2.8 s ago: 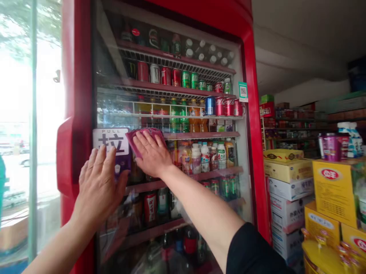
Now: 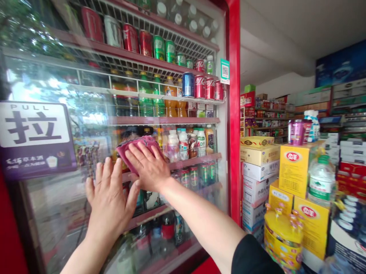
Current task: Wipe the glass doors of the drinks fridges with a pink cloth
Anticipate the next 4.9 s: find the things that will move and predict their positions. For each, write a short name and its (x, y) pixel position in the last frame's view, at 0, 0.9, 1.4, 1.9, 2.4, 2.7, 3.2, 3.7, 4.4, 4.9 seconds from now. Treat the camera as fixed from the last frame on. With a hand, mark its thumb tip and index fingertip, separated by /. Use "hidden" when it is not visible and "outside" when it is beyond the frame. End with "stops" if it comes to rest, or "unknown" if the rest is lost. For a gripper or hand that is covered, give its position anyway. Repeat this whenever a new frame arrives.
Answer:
pink cloth: (139, 151) (217, 140) (136, 113) (38, 117) (39, 154) (23, 128) outside outside outside outside
red-framed glass fridge door: (137, 145) (137, 145) (137, 145) (137, 145) (137, 145) (137, 145) (137, 145) (137, 145) (152, 136) (135, 135)
left hand: (136, 181)/(120, 158) (102, 195)/(77, 169) (30, 233)/outside outside outside outside outside outside outside outside
right hand: (133, 170)/(129, 150) (207, 138)/(219, 132) (122, 121)/(139, 103) (8, 141)/(9, 109) (29, 181)/outside outside (6, 193)/outside outside outside outside

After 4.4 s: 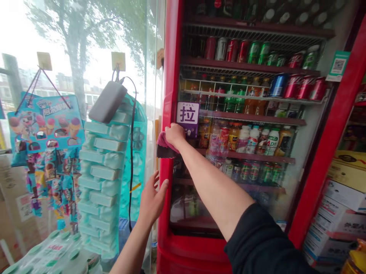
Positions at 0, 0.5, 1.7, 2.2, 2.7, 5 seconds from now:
pink cloth: (166, 145) (168, 149) hidden hidden outside outside
red-framed glass fridge door: (246, 126) (239, 124) (239, 133) (237, 132) (235, 131) (222, 157)
left hand: (166, 178)/(160, 171) (166, 177)/(156, 166) outside/(147, 243) unknown

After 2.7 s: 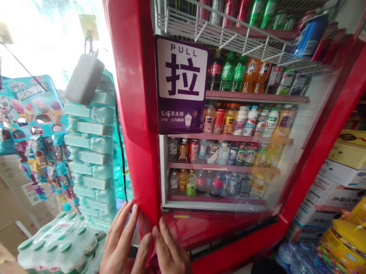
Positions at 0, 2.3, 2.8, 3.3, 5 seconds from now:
pink cloth: (153, 263) (176, 255) (182, 261) (177, 249) (158, 117)
red-framed glass fridge door: (226, 107) (215, 139) (215, 139) (215, 139) (238, 98)
left hand: (145, 234)/(136, 208) (176, 236)/(176, 244) (177, 241)/(170, 255) (180, 232)/(180, 239) (140, 209)/(151, 208)
right hand: (152, 264)/(156, 227) (186, 261)/(180, 257) (195, 245)/(196, 256) (182, 251)/(177, 244) (152, 112)/(153, 110)

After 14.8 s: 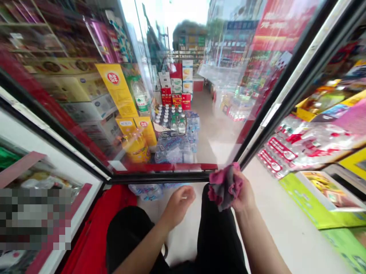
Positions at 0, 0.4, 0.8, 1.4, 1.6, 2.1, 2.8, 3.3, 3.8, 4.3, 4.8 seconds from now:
pink cloth: (225, 186) (192, 201) (176, 205) (175, 172) (169, 164) (115, 138) (86, 80) (85, 82) (13, 43) (2, 33) (17, 33)
left hand: (197, 195)/(197, 193) (191, 201)/(188, 197) (171, 203)/(165, 200) (166, 162)/(169, 164) (161, 158)/(164, 159) (85, 128)/(90, 131) (55, 75)/(64, 76) (91, 109)/(78, 83) (27, 78)/(1, 44) (17, 68)/outside (38, 66)/outside
right hand: (235, 165)/(226, 169) (201, 181)/(191, 181) (184, 197)/(184, 192) (184, 170)/(183, 164) (181, 162)/(177, 163) (128, 135)/(134, 129) (91, 93)/(93, 93) (107, 116)/(85, 96) (31, 83)/(2, 55) (30, 81)/outside (57, 83)/(16, 35)

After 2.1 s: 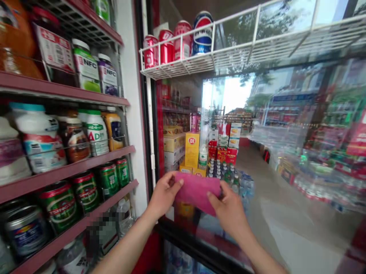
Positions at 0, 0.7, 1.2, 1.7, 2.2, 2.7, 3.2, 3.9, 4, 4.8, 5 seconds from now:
pink cloth: (197, 192) (189, 147) (187, 147) (168, 129) (166, 125) (173, 126) (204, 126) (271, 126) (272, 124) (210, 120) (199, 126)
left hand: (186, 180)/(182, 180) (177, 143)/(180, 143) (182, 162)/(183, 147) (164, 142)/(163, 128) (163, 138)/(160, 122) (172, 138)/(168, 122) (198, 141)/(197, 122) (253, 143)/(259, 122) (257, 143)/(262, 121) (209, 139)/(205, 119) (198, 143)/(196, 122)
right hand: (206, 192)/(209, 187) (190, 155)/(189, 154) (190, 169)/(183, 154) (166, 145)/(162, 133) (162, 143)/(160, 127) (173, 145)/(171, 127) (201, 148)/(201, 127) (258, 154)/(263, 128) (264, 152)/(267, 127) (207, 143)/(207, 125) (197, 147)/(197, 127)

